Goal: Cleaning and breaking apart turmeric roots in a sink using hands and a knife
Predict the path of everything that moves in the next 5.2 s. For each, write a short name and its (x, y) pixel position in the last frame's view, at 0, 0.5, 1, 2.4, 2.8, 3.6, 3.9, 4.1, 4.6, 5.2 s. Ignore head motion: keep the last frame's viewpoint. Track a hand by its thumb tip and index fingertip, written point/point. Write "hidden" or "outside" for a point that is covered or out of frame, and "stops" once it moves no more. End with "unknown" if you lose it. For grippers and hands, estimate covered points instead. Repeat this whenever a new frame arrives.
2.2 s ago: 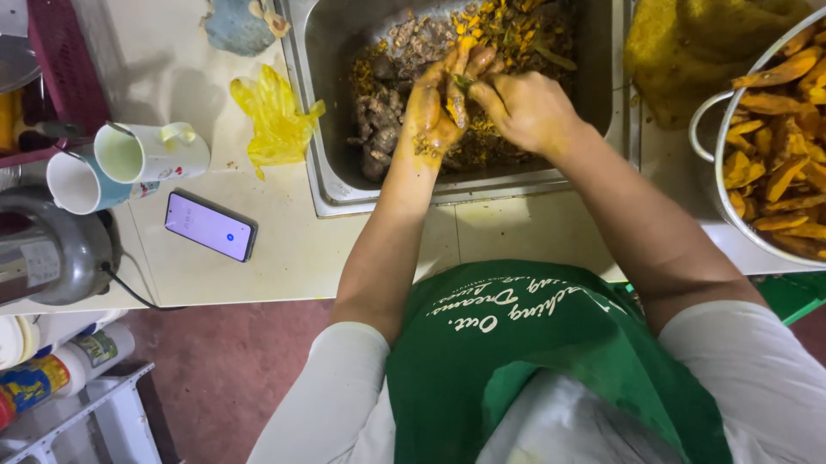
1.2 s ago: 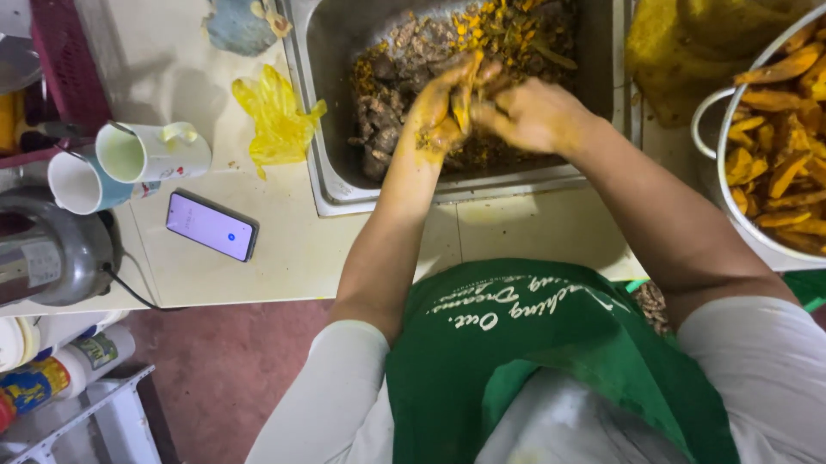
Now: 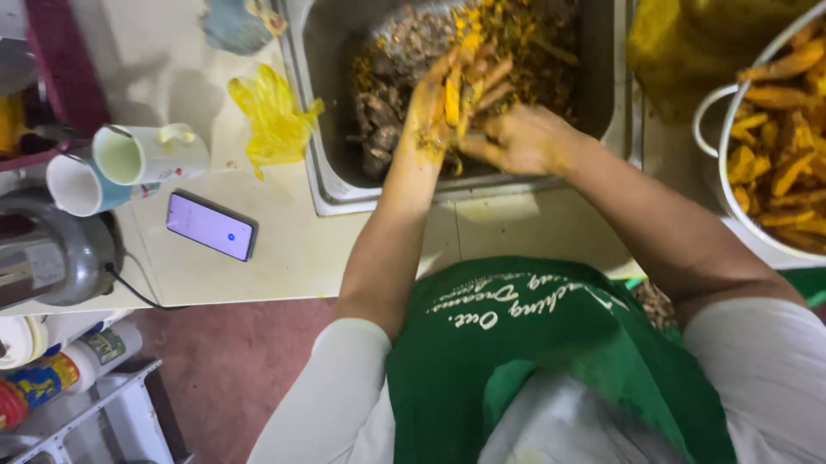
kitchen knife: (480, 137) (482, 89) (483, 118) (494, 94) (497, 94) (499, 94) (500, 94) (497, 95) (492, 98) (490, 124)
peeled orange turmeric root: (457, 85) (461, 77) (461, 82) (467, 90) (463, 85) (466, 95) (468, 110) (465, 104) (469, 95) (463, 91)
left hand: (457, 52)/(481, 42) (457, 44)/(493, 37) (461, 42)/(466, 38) (463, 64)/(473, 46) (458, 62)/(468, 50) (465, 60)/(481, 47) (475, 65)/(487, 60) (475, 67)/(480, 57) (472, 56)/(476, 53) (460, 53)/(477, 49)
right hand: (461, 146)/(503, 158) (470, 102)/(490, 125) (464, 129)/(500, 147) (476, 104)/(516, 128) (479, 105)/(530, 128) (481, 84)/(517, 94) (483, 106)/(539, 126) (475, 105)/(537, 141) (479, 110)/(507, 107) (478, 139)/(520, 150)

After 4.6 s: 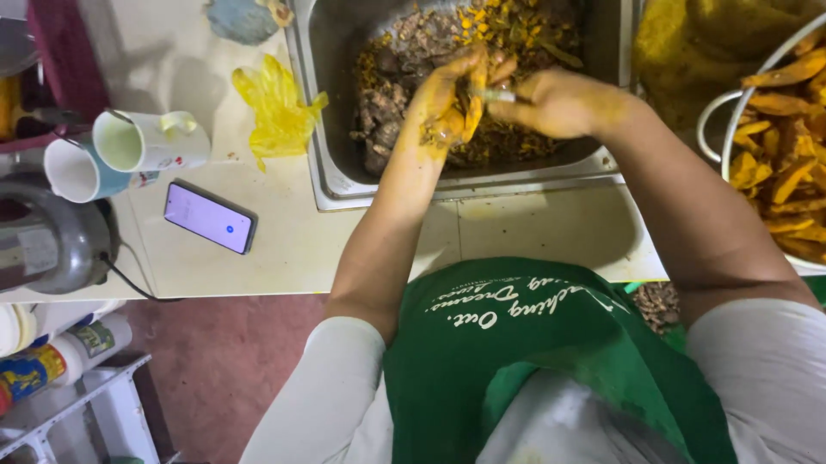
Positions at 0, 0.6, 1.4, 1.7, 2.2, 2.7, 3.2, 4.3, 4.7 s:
kitchen knife: (501, 95) (497, 122) (500, 126) (498, 120) (506, 107) (523, 60) (517, 95) (521, 141) (523, 156)
peeled orange turmeric root: (476, 93) (470, 88) (481, 97) (480, 92) (488, 96) (487, 95) (491, 93) (816, 116) outside
left hand: (481, 54)/(485, 51) (469, 50)/(486, 47) (488, 57)/(490, 49) (486, 49)/(485, 44) (494, 55)/(502, 46) (488, 53)/(489, 40) (488, 57)/(498, 49) (751, 15)/(767, 8) (536, 41)/(534, 40)
right hand: (488, 106)/(515, 105) (484, 137)/(525, 148) (493, 137)/(540, 153) (493, 130)/(537, 149) (499, 118)/(525, 125) (511, 69)/(551, 94) (503, 106)/(538, 111) (535, 191)/(546, 200) (512, 168)/(543, 188)

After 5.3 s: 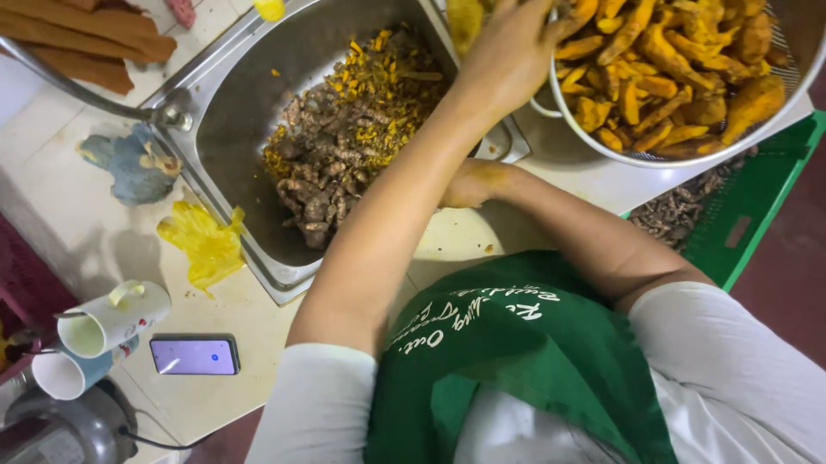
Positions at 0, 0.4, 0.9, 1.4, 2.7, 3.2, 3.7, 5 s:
kitchen knife: (421, 185) (424, 185) (470, 133) (458, 139) (295, 225) (249, 245) (234, 257) (158, 330)
yellow-stained cloth: (467, 23) (467, 23) (467, 23) (467, 23) hidden (441, 231) hidden (424, 184)
left hand: (563, 25)/(564, 2) (510, 25)/(502, 24) (413, 181)/(367, 149) (297, 159)/(264, 145) (333, 247)/(321, 234) (281, 257)/(266, 242) (263, 270)/(248, 255) (195, 339)/(178, 320)
right hand: (430, 204)/(430, 203) (410, 202)/(446, 204) (453, 106)/(455, 128) (443, 114)/(441, 134) unknown

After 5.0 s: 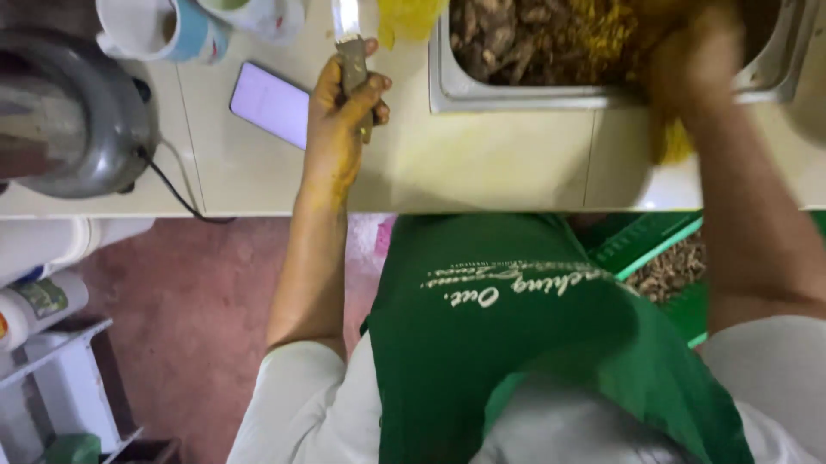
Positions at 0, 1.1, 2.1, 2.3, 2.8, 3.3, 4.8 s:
kitchen knife: (350, 49) (455, 1) (562, 91) (544, 129) (613, 62) (754, 68) outside
yellow-stained cloth: (671, 90) (677, 118) (720, 7) (746, 31) (758, 138) (794, 116) (794, 116)
left hand: (384, 90)/(376, 55) (468, 74)/(465, 40) (588, 152)/(571, 122) (578, 162)/(551, 136) (651, 122)/(606, 102) (600, 20)/outside outside
right hand: (664, 60)/(665, 51) (655, 130)/(676, 97) outside (825, 20)/outside (766, 135)/(792, 53) (756, 63)/(715, 59) outside

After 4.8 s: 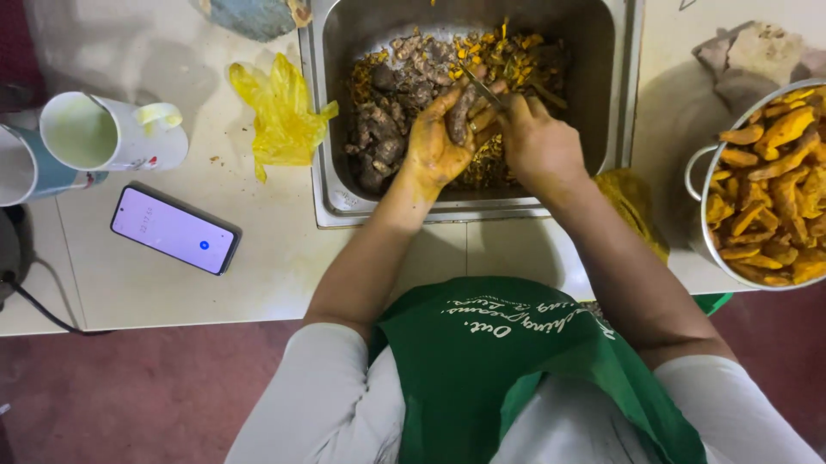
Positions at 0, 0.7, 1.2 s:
kitchen knife: (488, 93) (496, 90) (506, 102)
unpeeled brown turmeric root: (460, 116) (470, 105) (481, 105)
left hand: (457, 79)/(483, 73) (432, 52)/(492, 56) (457, 73)/(498, 79)

